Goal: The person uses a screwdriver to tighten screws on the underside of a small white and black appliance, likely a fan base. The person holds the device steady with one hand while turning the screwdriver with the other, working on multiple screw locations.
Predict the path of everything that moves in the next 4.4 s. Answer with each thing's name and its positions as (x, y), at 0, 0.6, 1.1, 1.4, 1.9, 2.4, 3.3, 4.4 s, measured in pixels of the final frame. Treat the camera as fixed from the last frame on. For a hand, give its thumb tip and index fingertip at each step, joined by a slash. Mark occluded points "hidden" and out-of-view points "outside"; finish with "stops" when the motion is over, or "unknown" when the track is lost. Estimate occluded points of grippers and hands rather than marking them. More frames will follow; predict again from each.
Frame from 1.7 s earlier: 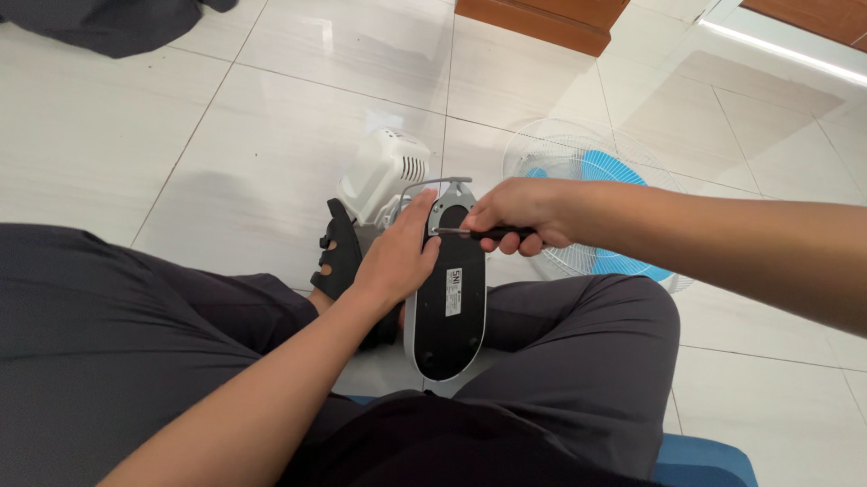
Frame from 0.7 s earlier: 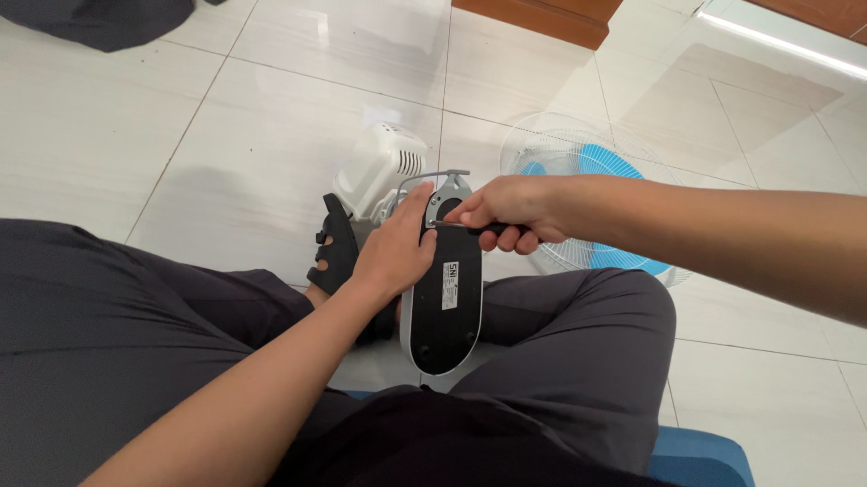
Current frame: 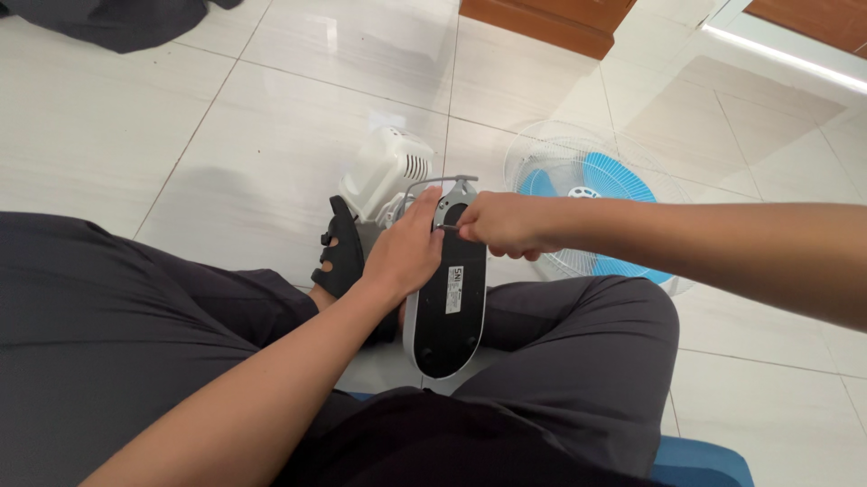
black-handled screwdriver: (481, 231) (492, 232) (499, 241) (496, 231) (506, 226) (499, 219) (499, 230) (502, 220)
left hand: (438, 232)/(434, 188) (442, 236)/(444, 183) (450, 235)/(448, 225) (450, 233)/(446, 228) (449, 230)/(444, 226) (450, 228)/(445, 224) (450, 234)/(444, 231) (464, 230)/(448, 221)
right hand: (466, 232)/(459, 241) (468, 222)/(463, 244) (470, 240)/(476, 248) (503, 242)/(500, 233) (533, 206)/(535, 218) (523, 224)/(532, 216) (534, 228)/(527, 219) (546, 191)/(545, 234)

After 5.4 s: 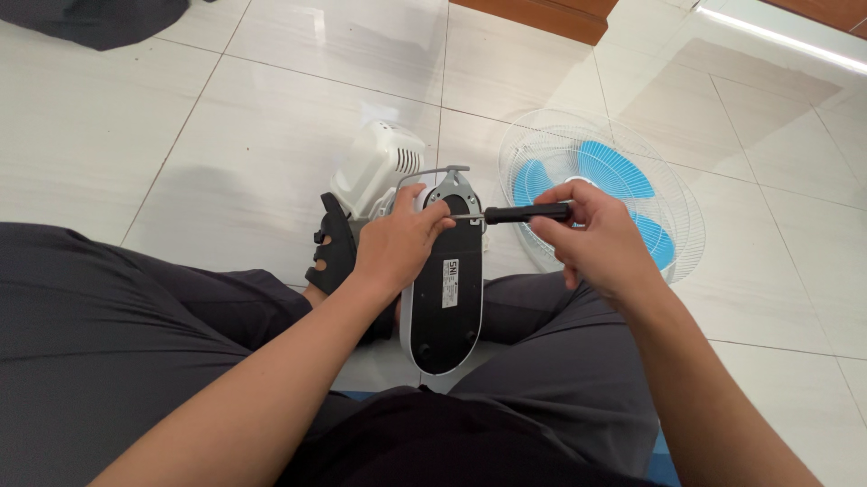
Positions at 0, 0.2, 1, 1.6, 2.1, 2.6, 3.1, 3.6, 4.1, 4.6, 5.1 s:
black-handled screwdriver: (501, 214) (501, 214) (500, 213) (498, 212) (503, 217) (501, 216) (493, 215) (491, 212) (487, 202) (490, 211) (483, 215)
left hand: (451, 222)/(440, 218) (451, 222)/(441, 219) (452, 221)/(441, 218) (452, 221)/(441, 217) (452, 221)/(441, 218) (451, 221)/(441, 217) (452, 221)/(442, 217) (454, 218)/(442, 209) (446, 219)/(434, 177) stops
right hand: (538, 209)/(537, 212) (545, 195)/(542, 214) (535, 201)/(548, 217) (536, 203)/(531, 208) (543, 202)/(536, 212) (541, 203)/(532, 213) (540, 219)/(541, 207) (525, 204)/(518, 212) (502, 201)/(514, 194) (509, 211)/(522, 218) (472, 223)/(498, 232)

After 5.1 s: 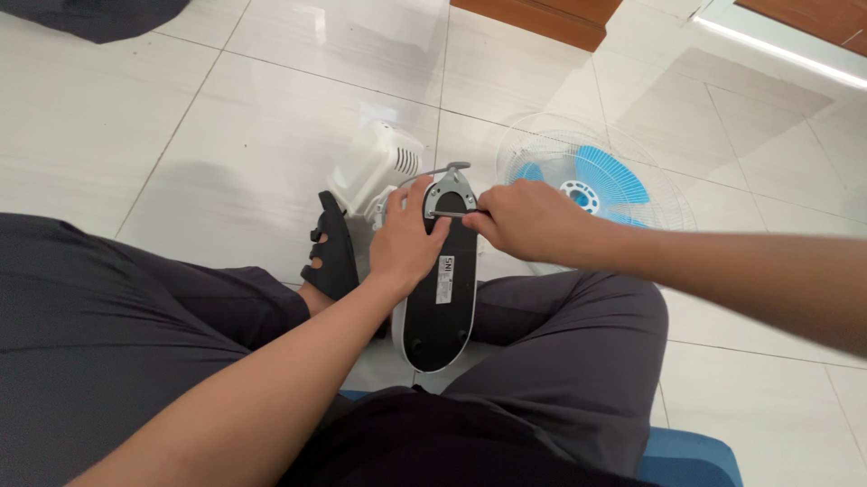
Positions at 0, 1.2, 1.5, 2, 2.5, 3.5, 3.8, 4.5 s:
white fan body with black base: (438, 271) (441, 270) (440, 268) (429, 271) (406, 273) (432, 256) stops
black-handled screwdriver: (480, 215) (483, 216) (476, 217) (505, 249) (478, 240) (498, 244) (500, 243) (497, 264)
left hand: (447, 220)/(427, 176) (446, 218)/(426, 179) (444, 211)/(424, 177) (437, 213)/(423, 179) (412, 212)/(402, 182) (416, 183)/(399, 153) stops
right hand: (468, 222)/(494, 232) (468, 212)/(469, 229) (471, 223)/(474, 225) (494, 226)/(488, 235) (473, 213)/(466, 229) (497, 249)/(506, 250) (497, 251)/(507, 253) (482, 233)/(479, 243)

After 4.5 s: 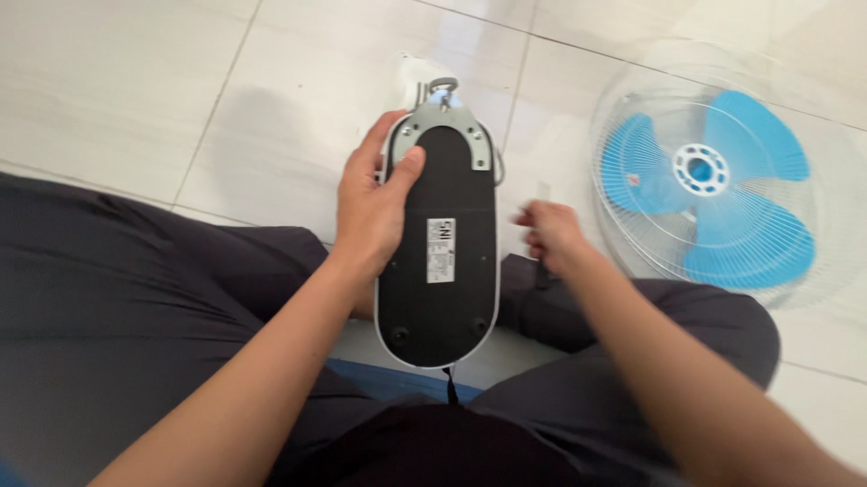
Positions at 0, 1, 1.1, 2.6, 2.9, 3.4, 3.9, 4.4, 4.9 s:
white fan body with black base: (439, 238) (442, 249) (442, 252) (447, 274) (446, 266) (440, 263) stops
black-handled screwdriver: (543, 241) (524, 181) (528, 189) (529, 215) (532, 213) (530, 229) (523, 210) (519, 171) (535, 231)
left hand: (420, 148)/(407, 108) (409, 166)/(396, 130) (414, 172)/(408, 135) (391, 182)/(406, 157) (395, 172)/(405, 145) (475, 172)/(496, 152) (467, 184)/(491, 154) (472, 194)/(487, 170) (477, 201)/(481, 181)
right hand: (528, 204)/(525, 215) (510, 182)/(505, 192) (516, 187)/(509, 197) (517, 202)/(515, 220) (515, 203)/(507, 221) (521, 200)/(524, 209) (489, 194)/(502, 195) (479, 184)/(503, 187) (505, 200)/(506, 184)

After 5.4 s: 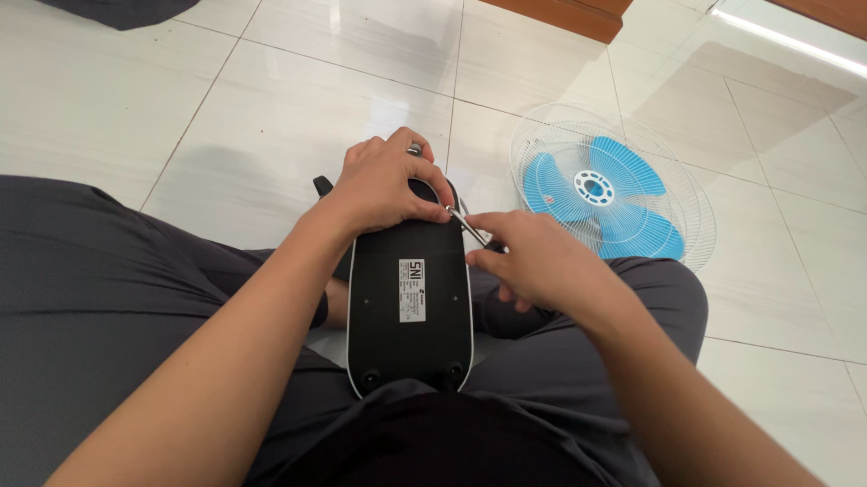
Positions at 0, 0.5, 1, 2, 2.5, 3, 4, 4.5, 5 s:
black-handled screwdriver: (494, 245) (504, 231) (507, 201) (501, 180) (520, 185) (509, 190) (503, 175) (488, 201) (455, 229)
right hand: (466, 257)/(469, 224) (508, 247)/(482, 195) (518, 209)/(512, 196) (486, 190)/(489, 181) (487, 184)/(485, 184) (473, 191)/(473, 192) (506, 184)/(517, 143) (496, 210)/(497, 203) (449, 242)/(430, 201)

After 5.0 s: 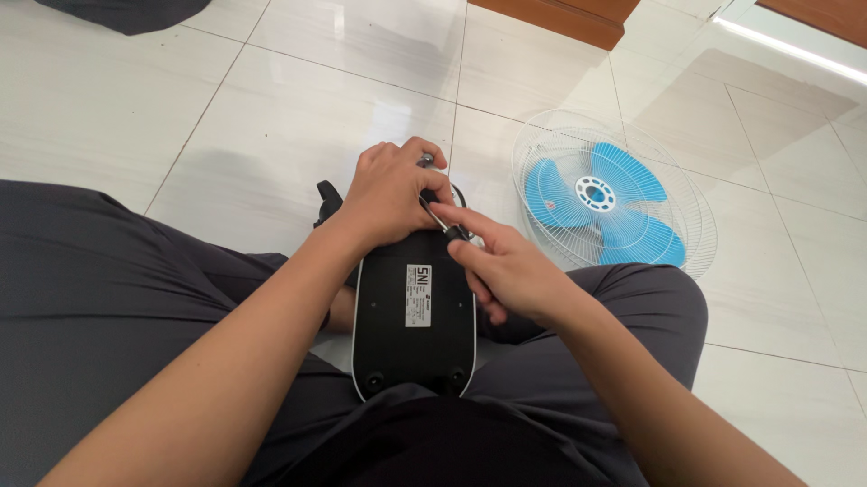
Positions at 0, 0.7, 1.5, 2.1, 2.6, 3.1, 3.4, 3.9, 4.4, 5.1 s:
black-handled screwdriver: (458, 237) (512, 251) (514, 232) (505, 191) (509, 195) (509, 192) (511, 197) (509, 199) (505, 188) (503, 184)
left hand: (445, 223)/(442, 211) (449, 228)/(448, 217) (454, 228)/(455, 215) (451, 231)/(453, 215) (449, 233)/(458, 203) stops
right hand: (452, 250)/(434, 209) (513, 267)/(497, 238) (518, 252)/(503, 206) (506, 191)/(526, 166) (525, 199)/(536, 171) (530, 183)/(537, 167) (533, 169)/(563, 202) (533, 168)/(551, 186) (518, 166)/(540, 158) (520, 168)/(534, 158)

